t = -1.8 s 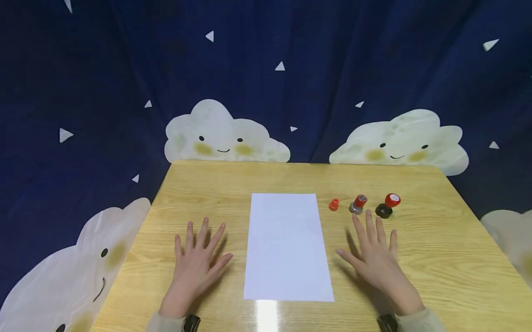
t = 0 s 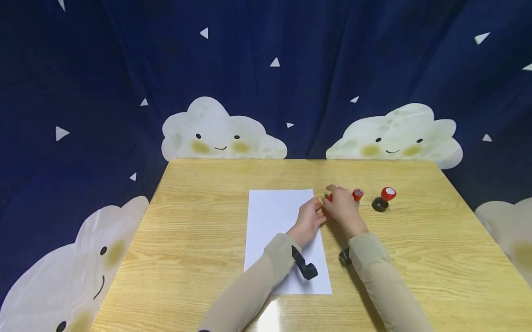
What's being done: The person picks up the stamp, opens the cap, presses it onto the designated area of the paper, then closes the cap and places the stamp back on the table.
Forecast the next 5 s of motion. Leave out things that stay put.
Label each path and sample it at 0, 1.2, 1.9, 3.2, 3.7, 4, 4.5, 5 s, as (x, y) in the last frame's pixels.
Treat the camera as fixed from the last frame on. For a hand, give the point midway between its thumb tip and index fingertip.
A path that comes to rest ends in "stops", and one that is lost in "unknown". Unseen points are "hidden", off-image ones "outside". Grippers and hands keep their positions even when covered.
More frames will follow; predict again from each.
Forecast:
small red stamp: (330, 197) (330, 196) (327, 196) (295, 240) (288, 243) stops
small red stamp cap: hidden hidden (324, 200) (291, 244) (284, 245) stops
left hand: (325, 202) (328, 196) (325, 199) (292, 241) (284, 243) stops
right hand: (329, 193) (332, 193) (327, 198) (292, 242) (285, 245) stops

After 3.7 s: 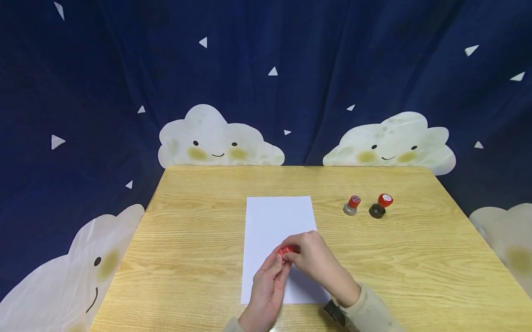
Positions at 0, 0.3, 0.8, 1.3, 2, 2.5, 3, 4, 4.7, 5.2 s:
small red stamp: (288, 250) (287, 250) (287, 250) (287, 252) (288, 252) (287, 249) (287, 249) (288, 235) (274, 198) (261, 200)
right hand: (284, 252) (284, 252) (284, 251) (286, 252) (286, 253) (287, 250) (285, 252) (287, 237) (273, 199) (263, 201)

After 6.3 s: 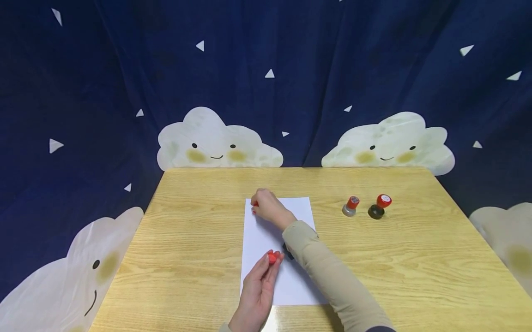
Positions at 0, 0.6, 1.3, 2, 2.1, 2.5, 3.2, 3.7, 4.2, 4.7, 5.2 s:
small red stamp: (255, 205) (255, 205) (255, 206) (254, 205) (254, 205) (256, 203) (259, 219) (260, 236) (258, 240) stops
small red stamp cap: (273, 257) (270, 258) (265, 258) (261, 256) (261, 255) (259, 252) (256, 241) stops
left hand: (272, 254) (269, 255) (264, 255) (260, 253) (260, 252) (259, 249) (256, 239) stops
right hand: (256, 207) (257, 208) (256, 208) (259, 209) (258, 207) (258, 203) (259, 219) (258, 236) (257, 238) (258, 240) (259, 243)

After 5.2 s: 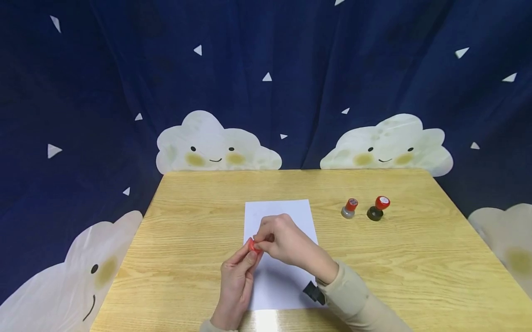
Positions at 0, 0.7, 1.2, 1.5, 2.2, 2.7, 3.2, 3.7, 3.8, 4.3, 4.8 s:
small red stamp: (254, 244) (254, 244) (253, 245) (254, 244) (217, 224) (186, 216) stops
small red stamp cap: (252, 247) (253, 246) (253, 247) (254, 248) (218, 228) (187, 220) stops
left hand: (256, 245) (259, 244) (261, 247) (259, 248) (223, 227) (194, 218) (191, 217) (192, 214) (192, 214) (191, 214) (157, 202)
right hand: (257, 246) (258, 247) (254, 246) (252, 247) (275, 260) (282, 285) (286, 295) (286, 296) (287, 296) (288, 295) (299, 271)

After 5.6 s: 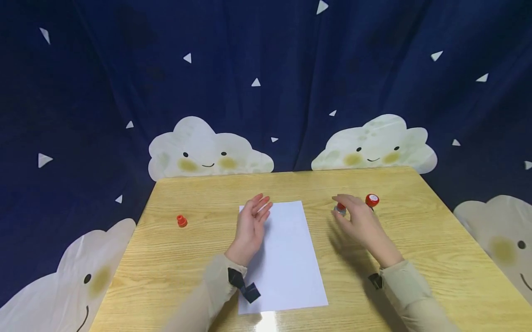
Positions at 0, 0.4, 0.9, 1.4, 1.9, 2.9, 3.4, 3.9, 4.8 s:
red and gray stamp: (341, 207) (341, 207) (340, 205) (340, 206) (341, 205) (337, 211) (322, 227) (303, 254) (287, 273)
translucent gray stamp cap: (339, 213) (339, 213) (338, 212) (337, 212) (337, 212) (333, 216) (318, 231) (299, 259) (284, 280)
left hand: (262, 197) (309, 204) (326, 212) (328, 211) (328, 211) (329, 214) (317, 226) (298, 251) (284, 272)
right hand: (335, 205) (338, 197) (337, 202) (338, 204) (338, 204) (335, 209) (319, 227) (299, 254) (283, 272)

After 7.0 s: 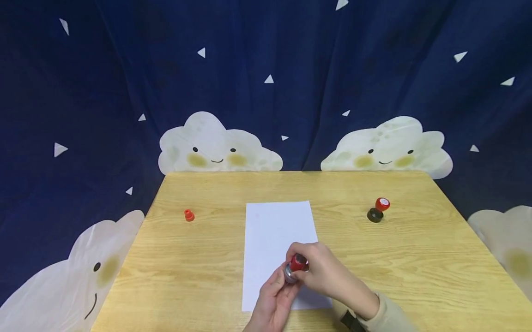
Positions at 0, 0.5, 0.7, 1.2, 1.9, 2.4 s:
red and gray stamp: (296, 265) (294, 266) (294, 266) (294, 266) (298, 235) (279, 208)
right hand: (293, 269) (293, 269) (294, 268) (294, 270) (297, 238) (279, 208)

